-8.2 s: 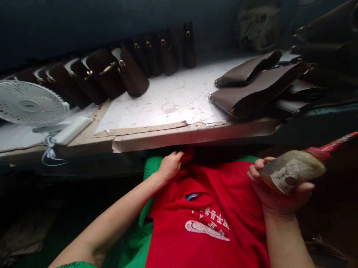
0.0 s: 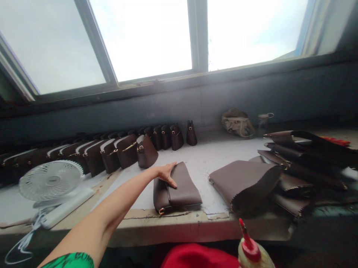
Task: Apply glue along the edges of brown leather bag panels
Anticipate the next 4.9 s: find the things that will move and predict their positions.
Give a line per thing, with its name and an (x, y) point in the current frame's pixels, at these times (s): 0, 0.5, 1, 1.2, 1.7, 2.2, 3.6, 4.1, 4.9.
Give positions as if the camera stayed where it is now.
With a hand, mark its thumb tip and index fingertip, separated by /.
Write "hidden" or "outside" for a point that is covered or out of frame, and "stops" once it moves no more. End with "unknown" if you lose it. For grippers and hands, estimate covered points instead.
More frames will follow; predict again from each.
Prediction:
glue bottle with red nozzle: hidden hidden hidden outside outside outside (252, 261) (254, 261) (251, 258)
brown leather bag body with beige lining: (177, 190) (174, 180) (169, 205) (167, 211) (169, 212) (168, 208) (168, 220) (169, 234) (168, 240)
left hand: (176, 188)/(177, 164) (176, 162)/(171, 155) (159, 219)/(162, 183) (147, 236)/(165, 180) (154, 236)/(160, 194) (151, 227)/(163, 200) (145, 225)/(157, 206) (142, 234)/(158, 219) (144, 243)/(154, 231)

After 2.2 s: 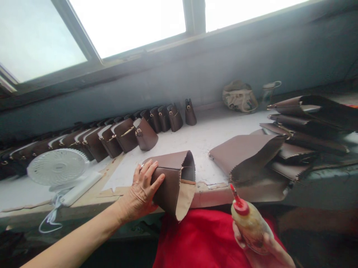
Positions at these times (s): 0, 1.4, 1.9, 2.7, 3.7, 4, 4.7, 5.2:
glue bottle with red nozzle: (250, 224) (247, 217) (249, 218) (246, 215) (241, 212) (243, 212) (240, 202) (243, 213)
brown leather bag body with beige lining: (171, 182) (171, 191) (173, 203) (172, 207) stops
left hand: (158, 199)/(165, 176) (151, 197)/(159, 181) (150, 204)/(162, 192) (152, 211)/(159, 201) (150, 209)/(156, 197) stops
right hand: (254, 225)/(241, 212) (256, 224)/(249, 208) (247, 216)/(253, 205) (243, 218)/(250, 205) (249, 222)/(243, 208) (248, 221)/(244, 207) (241, 209)/(241, 195) (247, 219)/(246, 202)

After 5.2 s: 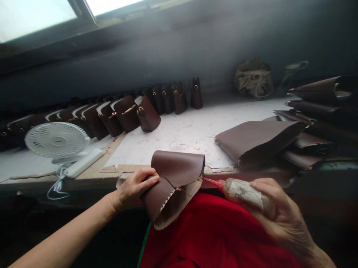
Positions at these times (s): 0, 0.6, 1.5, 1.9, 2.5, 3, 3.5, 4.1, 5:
glue bottle with red nozzle: (247, 196) (245, 200) (247, 206) (248, 218) (244, 220) (245, 223) (242, 222) (246, 231) (246, 240)
left hand: (153, 188)/(159, 177) (152, 189)/(158, 179) (151, 192)/(157, 183) (152, 191)/(157, 183) (152, 192)/(158, 184) (153, 192)/(159, 185) (154, 193)/(161, 187) (154, 191)/(162, 188) (154, 190)/(162, 190)
right hand: (249, 201)/(252, 186) (243, 203)/(248, 189) (246, 207)/(250, 194) (246, 219)/(250, 204) (243, 223)/(248, 207) (243, 227)/(248, 213) (241, 229)/(247, 213) (243, 237)/(249, 219) (241, 239)/(245, 222)

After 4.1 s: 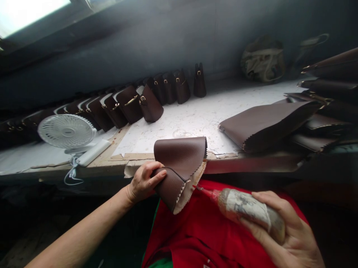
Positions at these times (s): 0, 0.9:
glue bottle with red nozzle: (248, 211) (248, 218)

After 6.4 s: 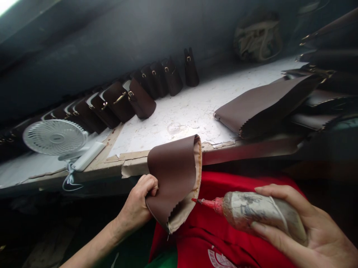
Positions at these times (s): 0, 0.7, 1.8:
brown leather bag body with beige lining: (175, 182) (175, 176) (179, 175)
left hand: (156, 194)/(150, 198) (162, 194)/(164, 189) (159, 179)/(164, 172)
right hand: (254, 215)/(257, 194) (258, 206)/(259, 190) (258, 206)/(260, 190)

